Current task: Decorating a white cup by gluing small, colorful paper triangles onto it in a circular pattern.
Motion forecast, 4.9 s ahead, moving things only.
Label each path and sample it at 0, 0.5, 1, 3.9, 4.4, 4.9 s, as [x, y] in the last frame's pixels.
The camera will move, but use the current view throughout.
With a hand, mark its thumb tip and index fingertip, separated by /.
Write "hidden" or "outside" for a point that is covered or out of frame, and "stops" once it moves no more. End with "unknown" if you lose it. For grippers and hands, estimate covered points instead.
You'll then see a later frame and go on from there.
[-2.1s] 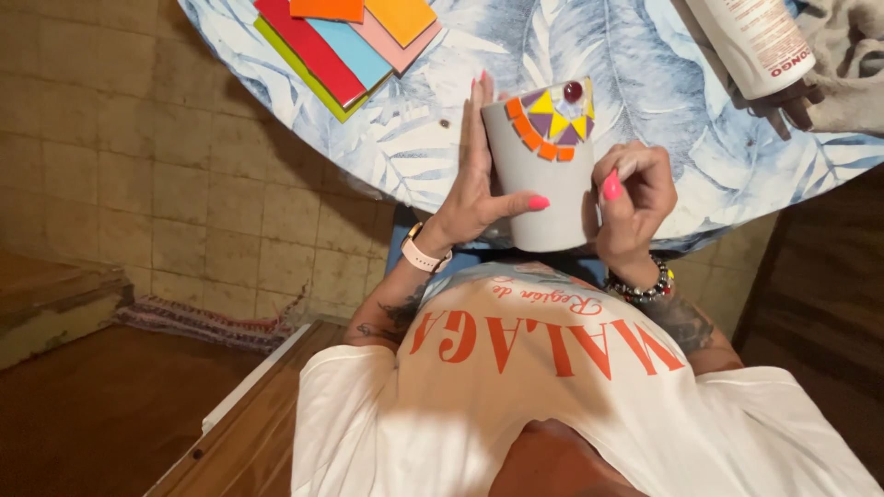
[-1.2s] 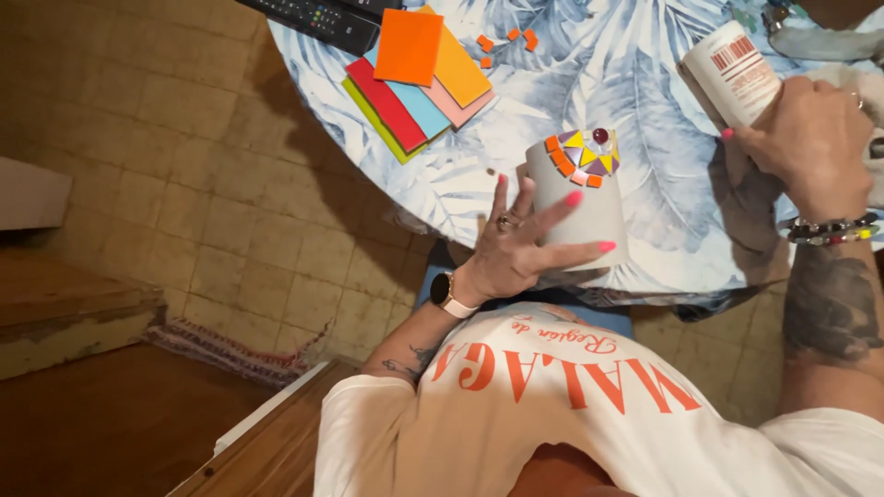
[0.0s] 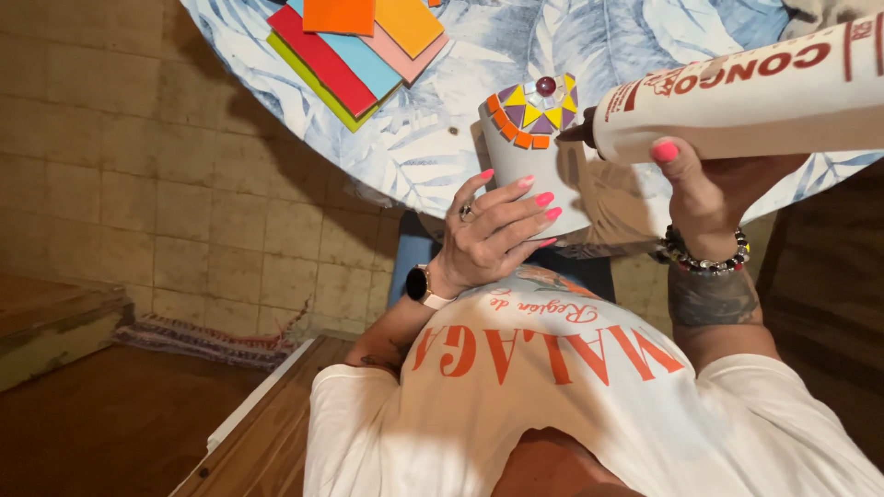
white Congo glue bottle: [753, 99] [737, 109] [732, 114] outside stops
left hand: [547, 224]/[554, 215] [540, 225]/[547, 218] [540, 227]/[543, 219] [525, 230]/[535, 214] [527, 227]/[534, 208] [528, 233]/[530, 215]
right hand: [666, 136]/[776, 90] [656, 144]/[794, 119] [655, 156]/[804, 135] unknown

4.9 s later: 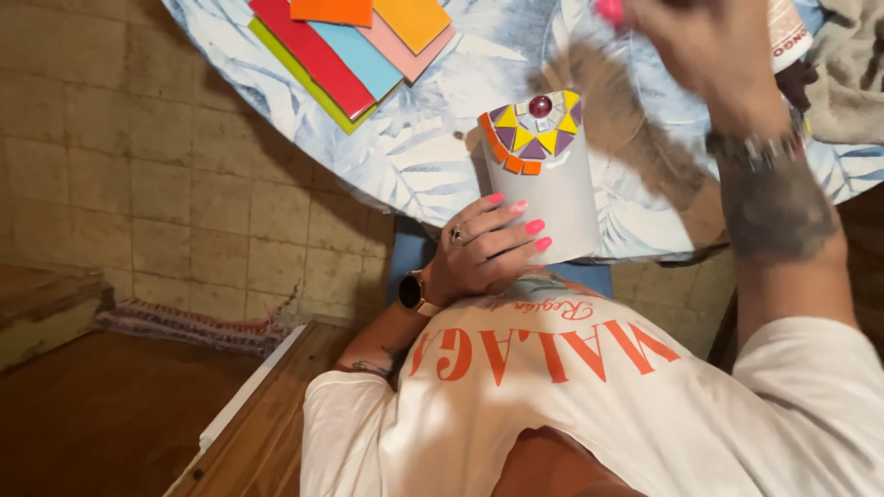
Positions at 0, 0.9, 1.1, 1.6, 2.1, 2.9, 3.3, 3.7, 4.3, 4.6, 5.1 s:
white cup with mosaic decoration: [540, 179] [540, 181] [540, 182] [539, 182] [538, 184] [540, 183] [540, 182] [543, 184] [576, 210] [600, 234] [587, 225]
small orange mosaic piece: hidden [560, 169] [560, 169] [558, 171] [555, 172] [557, 170] [558, 170] [559, 171] [603, 201] [630, 241] [600, 229]
left hand: [539, 264]/[542, 246] [536, 264]/[553, 246] [536, 266]/[553, 247] [536, 269]/[553, 248] [536, 270]/[552, 248] [537, 268]/[551, 248] [540, 265]/[552, 248] [536, 272]/[536, 241] [567, 309]/[518, 168] [580, 277]/[548, 173] [584, 252]/[565, 160]
right hand: [601, 42]/[616, 19] [562, 174]/[576, 154] [564, 175]/[574, 158] [566, 173]/[571, 162] [565, 172]/[569, 163] [572, 179]/[569, 177] [574, 176]/[570, 175] [571, 227]/[633, 102] [608, 299]/[686, 129] [608, 325]/[730, 193] [582, 317]/[709, 185]

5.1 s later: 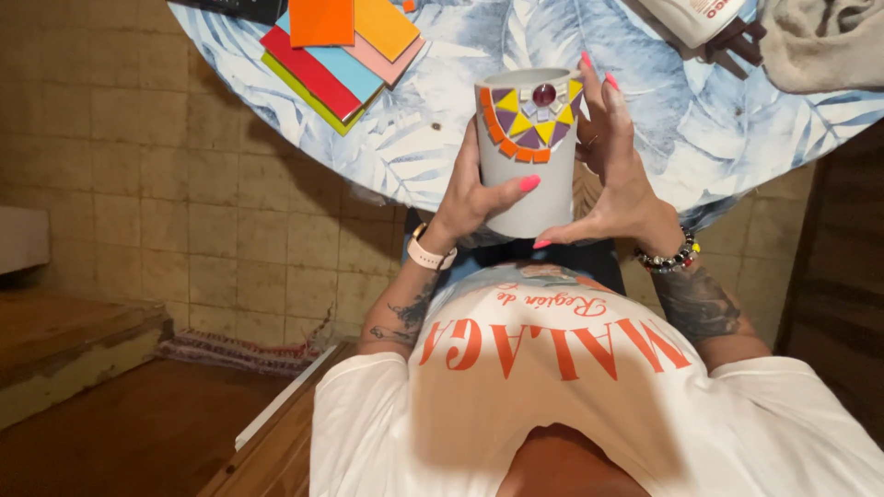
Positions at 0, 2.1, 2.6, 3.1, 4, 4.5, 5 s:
white cup with mosaic decoration: [529, 155] [514, 133] [503, 135] stops
small orange mosaic piece: [541, 156] [516, 129] [497, 132] stops
small orange mosaic piece: hidden hidden [588, 61] [513, 129] [512, 124] [511, 125] [520, 124]
left hand: [533, 182]/[512, 107] [513, 172]/[475, 112] [498, 169]/[479, 97] [504, 167]/[476, 101] [505, 171]/[473, 102] [504, 171]/[473, 104] [507, 167]/[474, 97]
right hand: [541, 246]/[607, 84] outside [584, 55]/[592, 53] [515, 136]/[524, 115] [514, 127]/[523, 112] [511, 130]/[522, 112] [533, 135]/[540, 124]

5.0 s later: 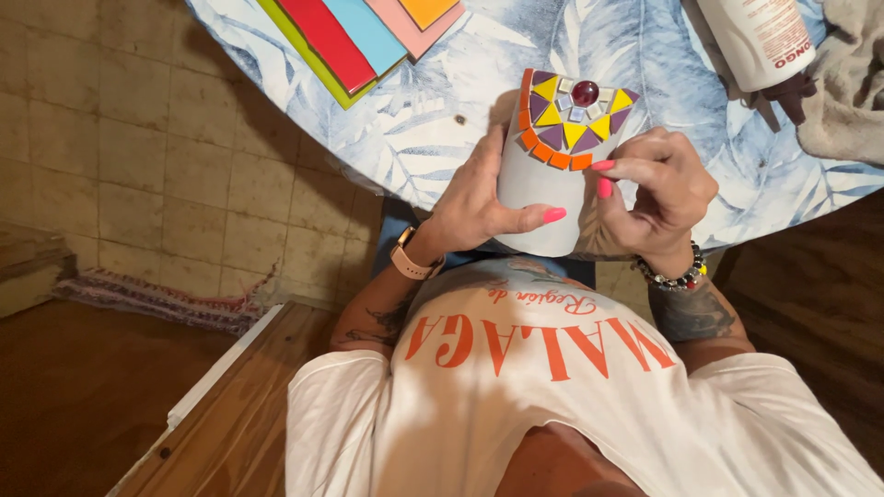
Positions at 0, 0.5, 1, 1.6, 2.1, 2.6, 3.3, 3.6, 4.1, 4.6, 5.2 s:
right hand: [594, 179]/[604, 167] [582, 176]/[607, 155] [580, 169]/[602, 155] [581, 167]/[602, 153] [583, 166]/[607, 152] [585, 167]/[607, 152] [594, 187]/[595, 174] [590, 188]/[593, 172] [584, 172]/[605, 155] [583, 167]/[604, 153] [590, 181]/[598, 168]

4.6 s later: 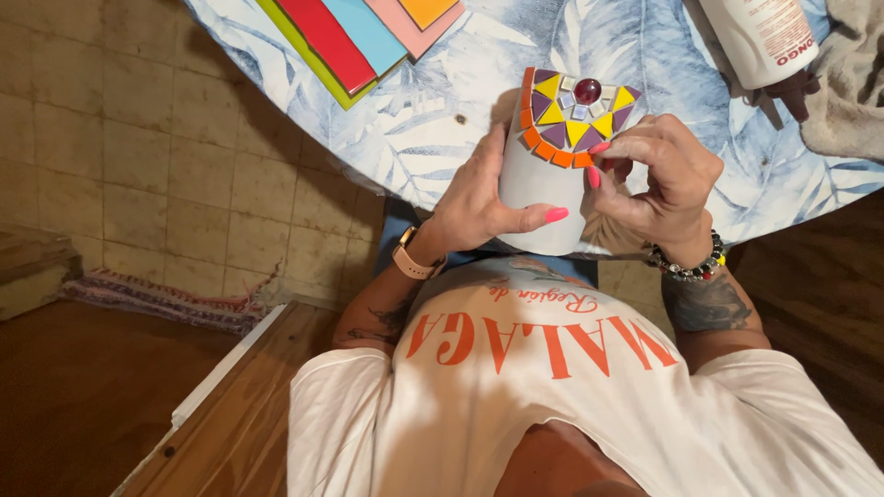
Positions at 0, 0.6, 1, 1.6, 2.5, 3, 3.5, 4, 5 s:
white cup with mosaic decoration: [559, 163] [559, 163] [570, 167] [568, 166] [567, 168] [566, 173] [579, 192] [575, 183] [585, 187]
small orange mosaic piece: [562, 159] [562, 159] [584, 162] [564, 155] [564, 156] [582, 170] [595, 190] [592, 186] [605, 189]
small orange mosaic piece: [581, 160] [582, 161] [604, 162] [587, 162] [584, 164] [602, 169] [616, 189] [613, 184] [624, 186]
left hand: [566, 220]/[520, 114] [564, 219]/[520, 111] [577, 221]/[513, 117] [580, 220]/[511, 115] [577, 223]/[511, 114] [582, 230]/[513, 110] [601, 251]/[533, 116] [587, 246]/[526, 122] [599, 243]/[528, 127]
right hand: [583, 165]/[603, 151] [589, 179]/[598, 166] [608, 181]/[630, 155] [586, 172]/[610, 152] [583, 167]/[604, 151] [588, 186]/[633, 162] [596, 198]/[653, 189] [601, 200]/[654, 191] [675, 190]/[688, 176]

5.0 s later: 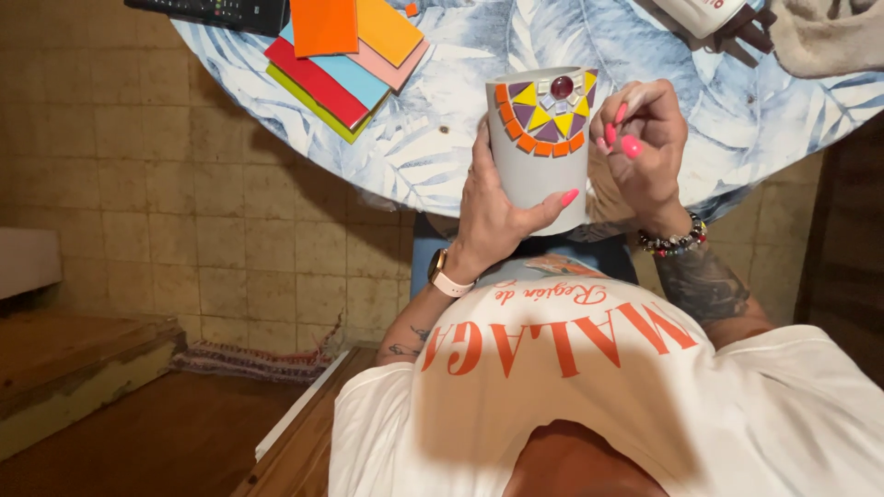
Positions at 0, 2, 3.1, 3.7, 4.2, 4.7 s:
white cup with mosaic decoration: [543, 152] [521, 126] [521, 116] stops
white Congo glue bottle: [702, 8] hidden [752, 127] [758, 139] stops
small orange mosaic piece: [561, 149] [521, 109] stops
small orange mosaic piece: [576, 142] [536, 112] stops
left hand: [567, 197]/[485, 116] [529, 177]/[482, 103] stops

